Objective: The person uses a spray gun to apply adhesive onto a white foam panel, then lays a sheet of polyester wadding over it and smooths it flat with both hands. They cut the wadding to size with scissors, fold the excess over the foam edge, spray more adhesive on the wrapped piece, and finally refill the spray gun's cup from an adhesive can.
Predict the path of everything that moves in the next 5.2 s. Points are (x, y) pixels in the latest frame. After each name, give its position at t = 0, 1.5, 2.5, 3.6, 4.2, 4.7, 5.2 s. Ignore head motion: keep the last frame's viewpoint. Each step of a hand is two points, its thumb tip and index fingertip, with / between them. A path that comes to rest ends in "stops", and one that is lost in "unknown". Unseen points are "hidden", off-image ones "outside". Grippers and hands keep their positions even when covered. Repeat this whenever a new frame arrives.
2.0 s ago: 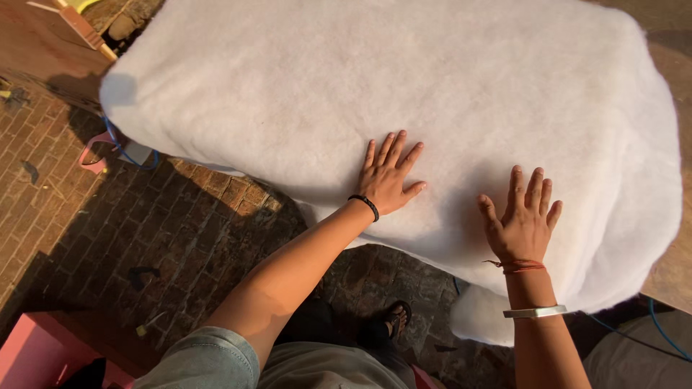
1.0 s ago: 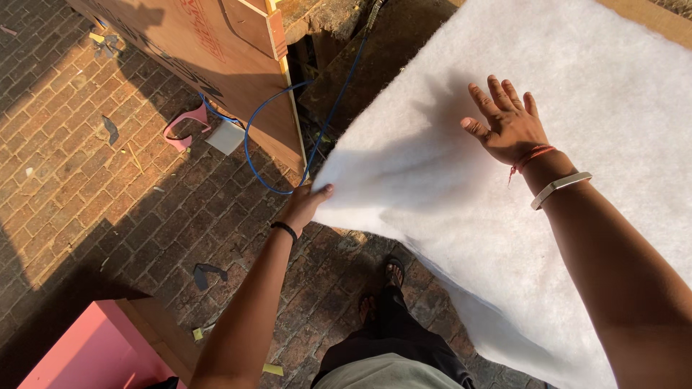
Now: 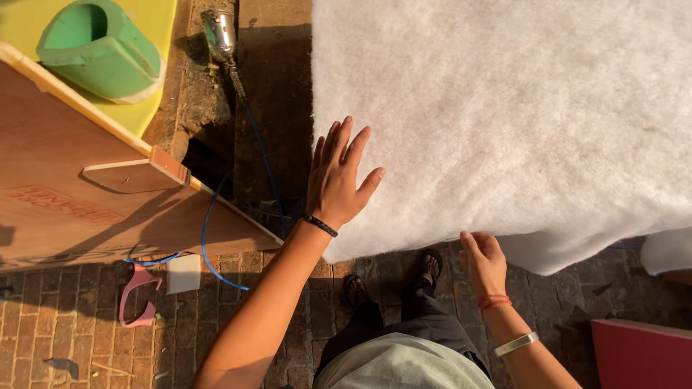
white polyester wadding sheet: (519, 124) (508, 75) (493, 61) (559, 76) (595, 71) (625, 72) (652, 64)
left hand: (374, 172)/(360, 134) (350, 169)/(327, 137) outside outside outside outside outside
right hand: (464, 232)/(460, 233) (465, 124)/(486, 78) (451, 63)/(472, 26) outside outside outside outside

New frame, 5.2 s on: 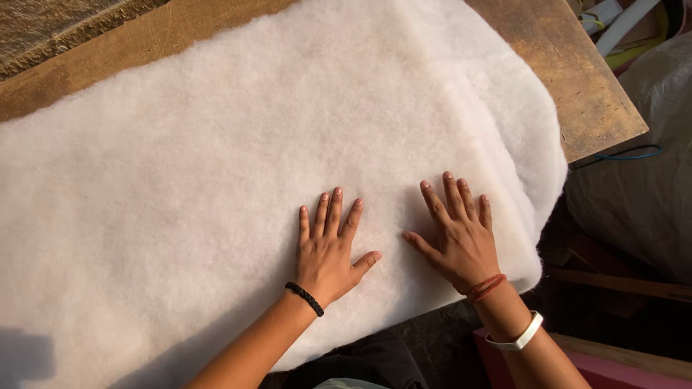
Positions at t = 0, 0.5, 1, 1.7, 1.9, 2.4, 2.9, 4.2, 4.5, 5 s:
white polyester wadding sheet: (265, 178) (257, 194) (263, 177) (259, 181) (256, 180) (206, 187) (171, 192) (234, 163) (220, 162) (185, 176)
left hand: (374, 248)/(352, 196) (360, 277)/(337, 236) (306, 299)/(286, 271) (211, 309)/(181, 284) (169, 317)/(125, 299) (33, 344)/outside outside (14, 140)/outside (59, 250)/(37, 212) (43, 297)/(6, 267)
right hand: (410, 228)/(435, 178) (444, 234)/(469, 191) (297, 260)/(289, 210) (246, 307)/(236, 257) (238, 305)/(238, 251) (166, 309)/(166, 264) (85, 238)/(89, 191) (72, 191)/(86, 148) (81, 185)/(97, 143) (42, 249)/(48, 201)

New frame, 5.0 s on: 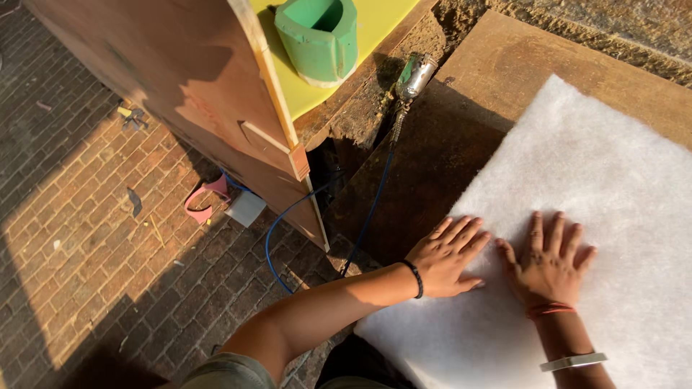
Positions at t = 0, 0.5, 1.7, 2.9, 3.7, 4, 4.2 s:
white polyester wadding sheet: (573, 254) (515, 225) hidden hidden (651, 354) stops
left hand: (481, 281)/(484, 231) (378, 347)/(351, 304) outside outside outside outside outside
right hand: (509, 241)/(548, 211) (378, 299)/(375, 251) outside outside outside outside outside

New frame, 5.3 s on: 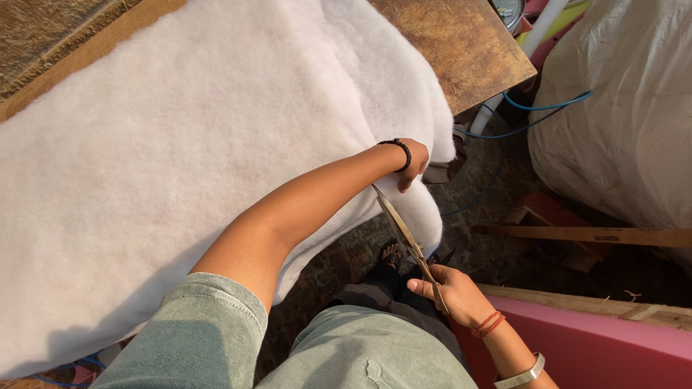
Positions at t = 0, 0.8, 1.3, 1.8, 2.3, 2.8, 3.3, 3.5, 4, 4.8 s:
white polyester wadding sheet: (200, 157) (204, 165) (201, 168) (198, 167) (195, 167) (162, 134) stops
large metal scissors: (415, 251) (410, 244) (402, 236) (386, 207) (367, 168) (361, 154) (340, 121) (330, 104) (313, 77) (288, 32)
left hand: (400, 192)/(413, 173) (396, 184)/(406, 164) (395, 181)/(407, 160) (402, 165)/(406, 160) (426, 172)/(423, 168) (339, 100)/(342, 95) (302, 86)/(291, 60) (299, 89)/(288, 60) (296, 92)/(284, 66) (293, 93)/(282, 61)
right hand: (409, 282)/(423, 290) (402, 280)/(424, 288) (395, 269)/(422, 275) (375, 239)/(400, 250) (388, 205)/(399, 218) (365, 183)/(384, 202) (344, 156)/(368, 179) (333, 142)/(362, 165) (316, 119)/(345, 145) (298, 79)/(324, 104)

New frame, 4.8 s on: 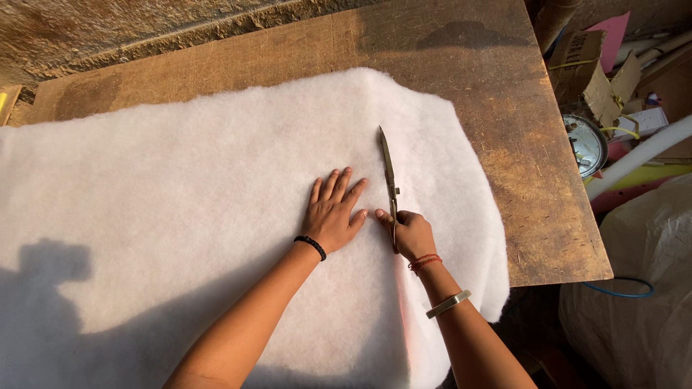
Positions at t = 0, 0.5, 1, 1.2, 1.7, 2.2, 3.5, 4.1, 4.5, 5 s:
white polyester wadding sheet: (222, 243) (222, 243) (222, 243) (222, 243) (222, 243) (222, 243) (204, 228) (194, 243) (219, 271) (198, 266)
large metal scissors: (391, 192) (386, 165) (381, 141) (376, 118) (374, 107) (459, 152) (500, 170) (498, 172) (466, 157) (438, 198)
left hand: (363, 212)/(364, 177) (354, 161)/(342, 130) (352, 166)/(341, 133) (351, 166)/(340, 133) (349, 165)/(339, 133) (347, 166)/(338, 136) (354, 98)/(337, 81) (366, 118)/(356, 101) (402, 187)/(388, 159) (419, 234)/(427, 233)
right hand: (375, 207)/(391, 236) (370, 180)/(387, 210) (364, 152)/(381, 182) (359, 135)/(381, 164) (359, 118)/(377, 146) (444, 165)/(450, 186) (486, 191)/(499, 206) (486, 195)/(498, 208) (475, 181)/(487, 194) (465, 220)/(471, 211)

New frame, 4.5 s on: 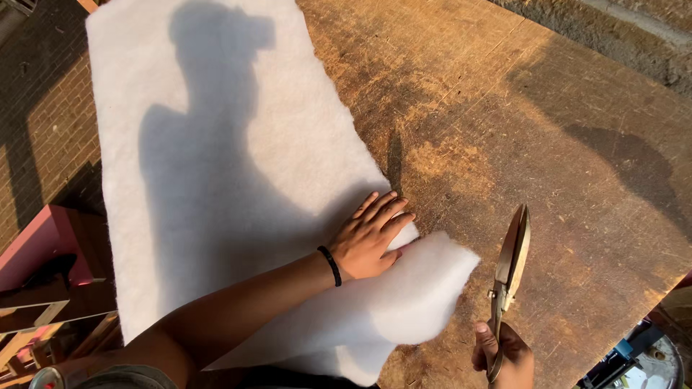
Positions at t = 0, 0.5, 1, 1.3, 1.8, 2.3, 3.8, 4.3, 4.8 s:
white polyester wadding sheet: (232, 173) (228, 155) stops
large metal scissors: (501, 294) (424, 299) (409, 263) (397, 233) (385, 203) (372, 166) (361, 122) (357, 104) (397, 123)
left hand: (398, 261)/(411, 228) (367, 309)/(374, 316) (341, 207)/(342, 182) (342, 207)/(343, 183) (345, 206)/(346, 181) (345, 204)/(345, 181) (356, 208)/(355, 183) (356, 207)/(355, 182) (319, 81)/(314, 60)
right hand: (479, 321)/(479, 341) (418, 343)/(438, 340) (405, 303)/(427, 314) (398, 266)/(412, 274) (373, 233)/(401, 246) (360, 197)/(385, 206) (348, 146)/(377, 162) (347, 122)/(371, 138) (387, 138)/(400, 159)

